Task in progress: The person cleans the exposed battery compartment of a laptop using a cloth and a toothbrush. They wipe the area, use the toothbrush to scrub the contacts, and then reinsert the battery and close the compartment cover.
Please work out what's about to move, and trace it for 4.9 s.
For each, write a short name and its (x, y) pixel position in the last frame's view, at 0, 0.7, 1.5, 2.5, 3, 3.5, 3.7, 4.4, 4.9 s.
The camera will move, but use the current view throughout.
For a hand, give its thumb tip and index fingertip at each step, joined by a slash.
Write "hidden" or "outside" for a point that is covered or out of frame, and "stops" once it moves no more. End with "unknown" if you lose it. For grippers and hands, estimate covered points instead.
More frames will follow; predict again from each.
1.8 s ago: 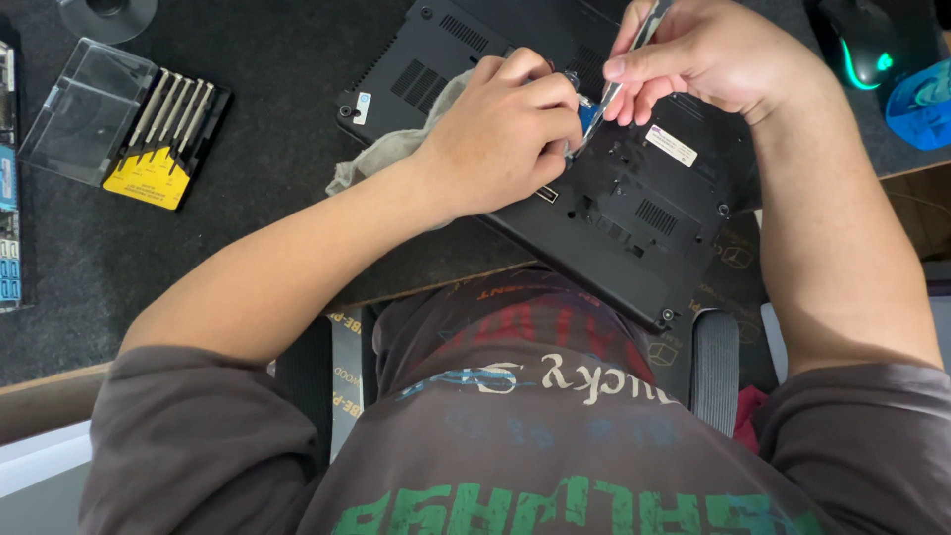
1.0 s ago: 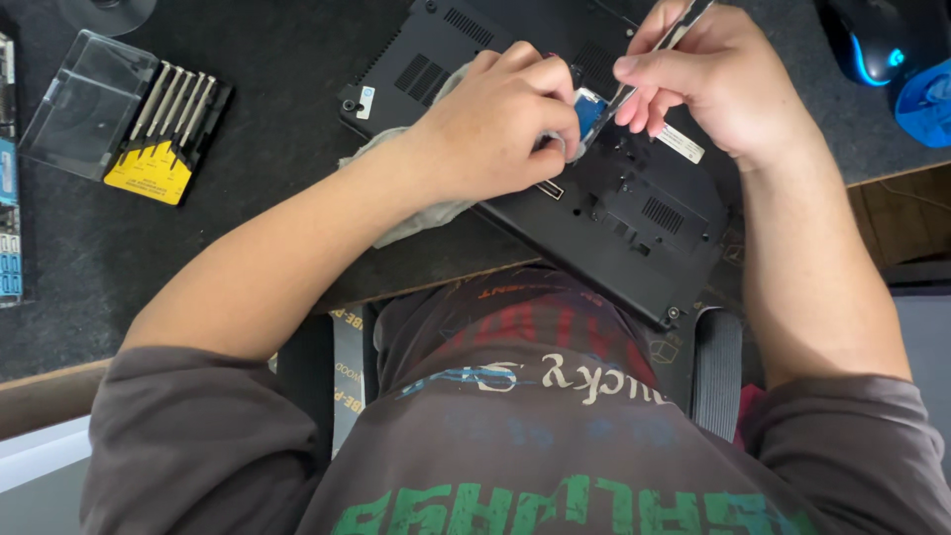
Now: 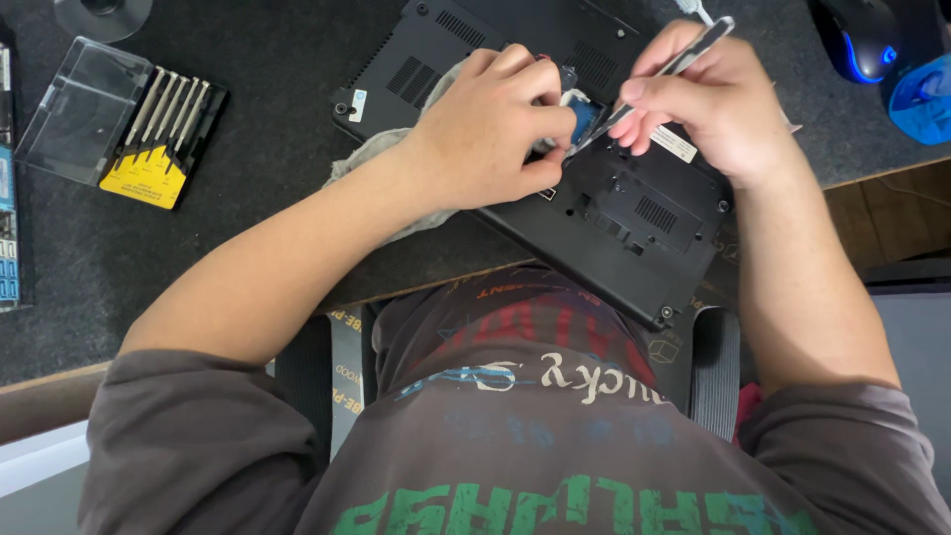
metal tweezers: (648, 86) (649, 72) (611, 67) (616, 71) (616, 74) (619, 71) (616, 71) (571, 55) (573, 56)
left hand: (557, 151)/(544, 155) (555, 154)/(554, 161) (556, 156)/(548, 150) (553, 156)/(551, 160) (551, 158)/(553, 161) (552, 157)/(553, 158) (551, 157)/(554, 160) (553, 159)/(556, 161) (552, 155)/(564, 159)
right hand: (621, 87)/(636, 92) (624, 64)/(644, 66) (587, 65)/(603, 69) (602, 65)/(615, 69) (595, 73)/(610, 77) (603, 62)/(620, 58) (591, 71)/(610, 75) (568, 64)/(580, 34) (568, 74)/(580, 51)

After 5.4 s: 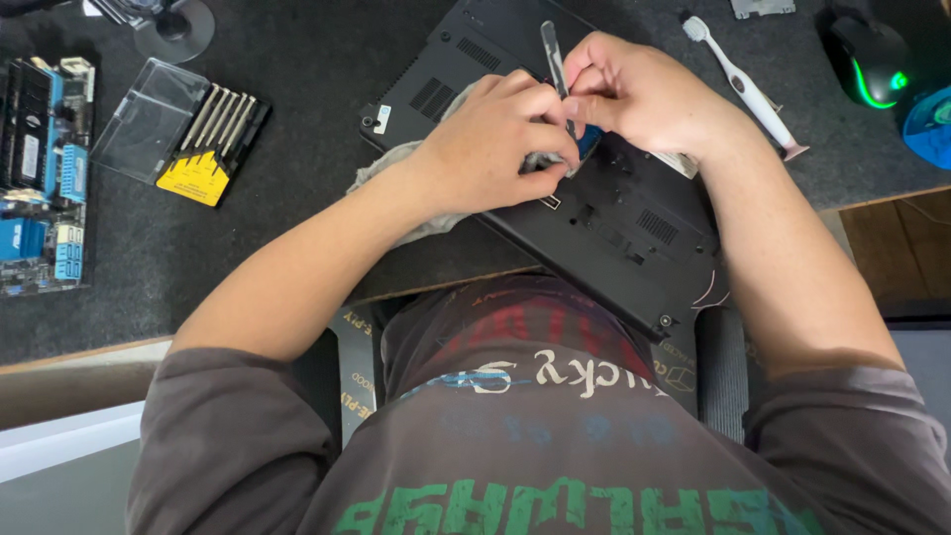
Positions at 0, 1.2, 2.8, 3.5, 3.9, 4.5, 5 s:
black laptop: (560, 152) (560, 152) (560, 152) (560, 152) (560, 152) (578, 160) (573, 154)
metal tweezers: (563, 92) (582, 82) (578, 83) outside (878, 71) (837, 109) (815, 123)
grey cloth: (407, 181) (407, 181) (411, 180) (343, 166) (301, 157) stops
right hand: (564, 108)/(570, 93) (577, 105)/(593, 87) (575, 114)/(579, 104) outside/(706, 6) (855, 75)/(893, 83) (855, 109)/(828, 125) (812, 129)/(818, 107)

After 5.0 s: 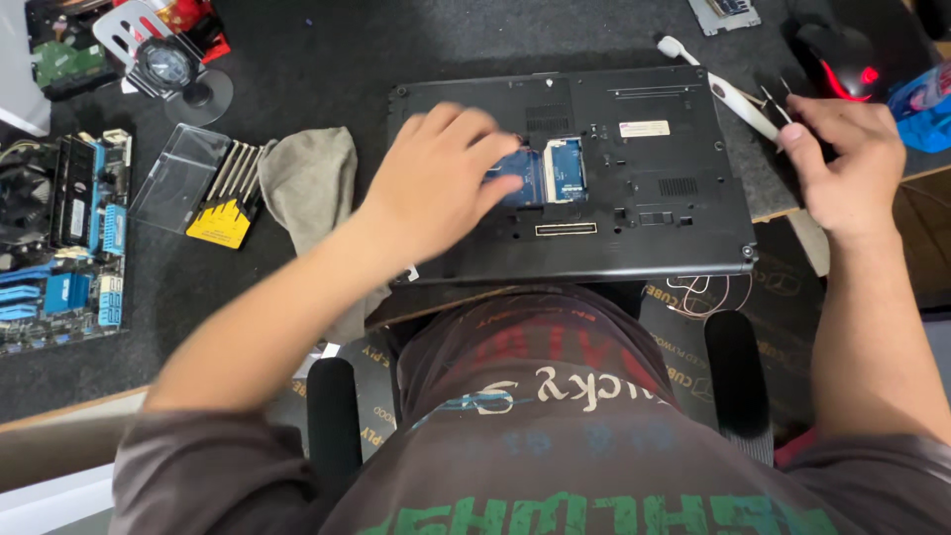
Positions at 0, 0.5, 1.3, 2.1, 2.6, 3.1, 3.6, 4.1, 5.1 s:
grey cloth: (312, 196) (325, 226) (817, 168) (603, 216) (605, 214) (605, 225) (588, 248) stops
coin cell battery with red wire: (505, 111) (505, 111) hidden (509, 89) (506, 90) (452, 92) (447, 86) stops
left hand: (515, 185)/(504, 154) (314, 154)/(301, 126) (550, 137)/(545, 102) (521, 114)/(510, 125) (524, 104)/(520, 116) (461, 89)/(462, 104) stops
right hand: (791, 125)/(794, 105) (823, 124)/(803, 95) (836, 66)/(823, 32) (525, 109)/(553, 133) (533, 102)/(567, 122) (573, 115)/(538, 116) (536, 173)/(509, 151) (541, 152)/(513, 137) (537, 157)/(508, 148)

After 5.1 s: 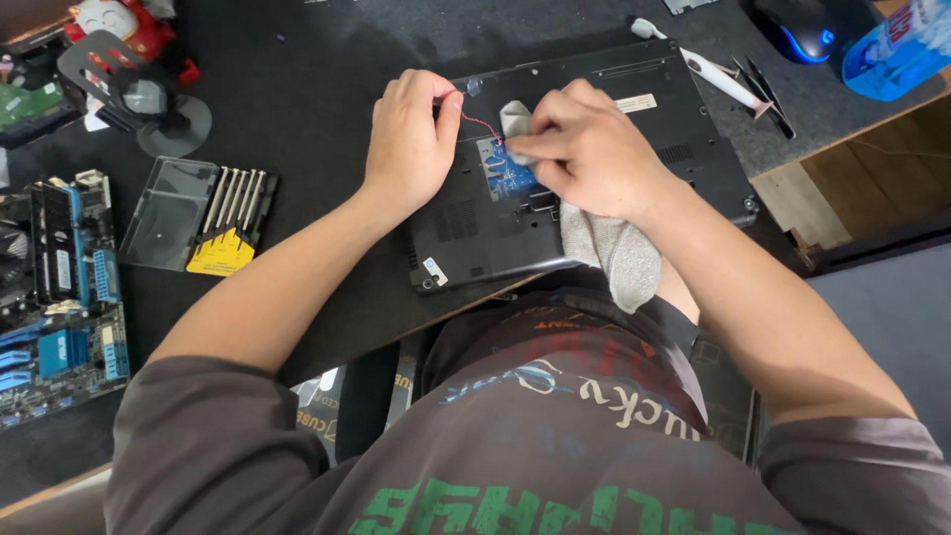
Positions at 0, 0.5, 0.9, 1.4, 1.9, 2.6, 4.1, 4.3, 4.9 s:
grey cloth: (606, 235) (585, 243) (591, 246) (641, 195) (651, 163) (651, 163) (651, 163) (651, 163) (547, 332)
coin cell battery with red wire: (443, 100) (442, 104) (446, 99) (482, 102) (516, 100) (495, 154) (494, 164) stops
left hand: (451, 98)/(450, 107) (452, 97)/(451, 106) (455, 94)/(453, 105) (491, 105)/(491, 111) (501, 115)/(502, 114) (462, 100)/(463, 100) (472, 104)/(471, 100) (471, 109)/(469, 103) (594, 301)/(592, 238)
right hand: (537, 154)/(508, 149) (516, 175)/(521, 164) (521, 170)/(503, 155) (581, 101)/(601, 54) (516, 96)/(514, 96) (497, 157)/(502, 150) (502, 160)/(496, 156) (549, 177)/(548, 101) (593, 262)/(589, 235)

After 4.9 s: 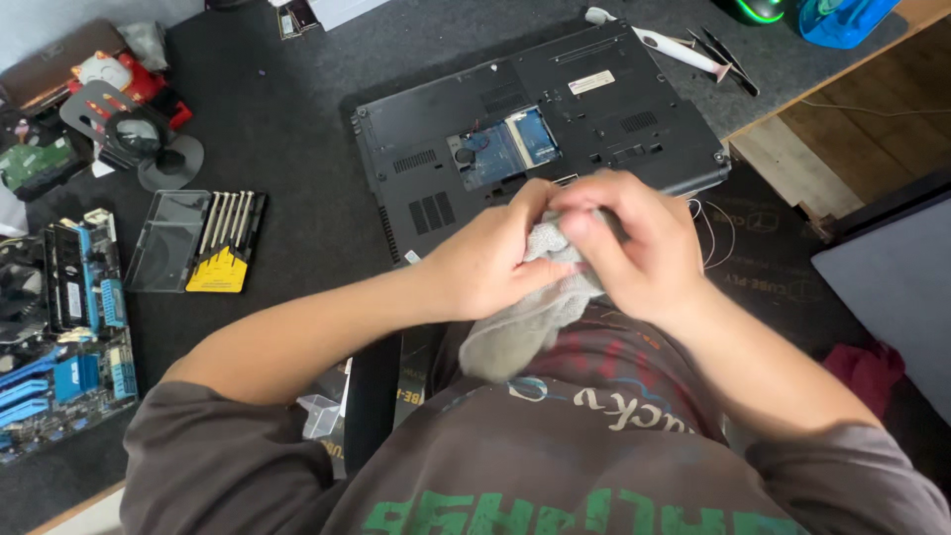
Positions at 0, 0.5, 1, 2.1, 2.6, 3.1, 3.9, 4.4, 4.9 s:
black laptop: (535, 141) (535, 141) (544, 149) (435, 134) (457, 157) (459, 141) stops
grey cloth: (535, 305) (540, 113) (667, 112) (647, 96) stops
blue RAM module: hidden hidden hidden hidden outside (566, 75) (545, 132) (548, 135) (555, 134)
blue spray bottle: (844, 18) (844, 18) (844, 18) (844, 18) (844, 18) (844, 18) (844, 18) outside (714, 236)
left hand: (575, 265)/(566, 204) (489, 103)/(460, 48) (475, 123)/(444, 81) (342, 170)/(299, 131) (369, 215)/(308, 153) (396, 219)/(361, 156) (536, 201)/(527, 135) (536, 201)/(528, 136) (537, 197)/(528, 144)
right hand: (565, 222)/(558, 198) (540, 121)/(545, 65) (674, 92)/(674, 66) outside outside (574, 57)/(570, 42) (616, 98)/(610, 65) (717, 88)/(703, 61) (661, 166)/(650, 154)

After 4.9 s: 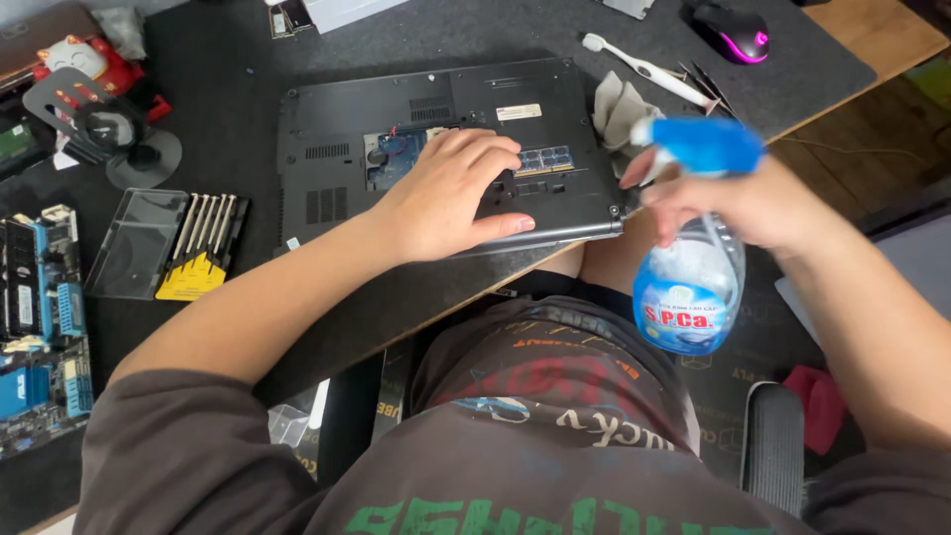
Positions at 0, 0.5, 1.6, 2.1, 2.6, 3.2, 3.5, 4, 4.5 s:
blue RAM module: (544, 160) (544, 159) (542, 167) (536, 168) (544, 151) (458, 151) (466, 154) (519, 148) (524, 153)
blue spray bottle: (691, 267) (688, 256) (775, 163) (807, 114) (856, 37) stops
white toothbrush: (649, 71) (649, 71) (649, 71) (649, 71) (649, 71) (657, 5) (581, 142) (649, 99) (584, 160)
left hand: (524, 222)/(516, 168) (524, 221)/(520, 168) (519, 224)/(514, 173) (502, 203)/(525, 145) (536, 185)/(574, 118) (481, 176)/(466, 102) (490, 185)/(475, 111) (540, 181)/(527, 105) (523, 181)/(517, 114)
right hand: (647, 202)/(636, 187) (578, 214)/(626, 234) (808, 1)/(775, 50) unknown

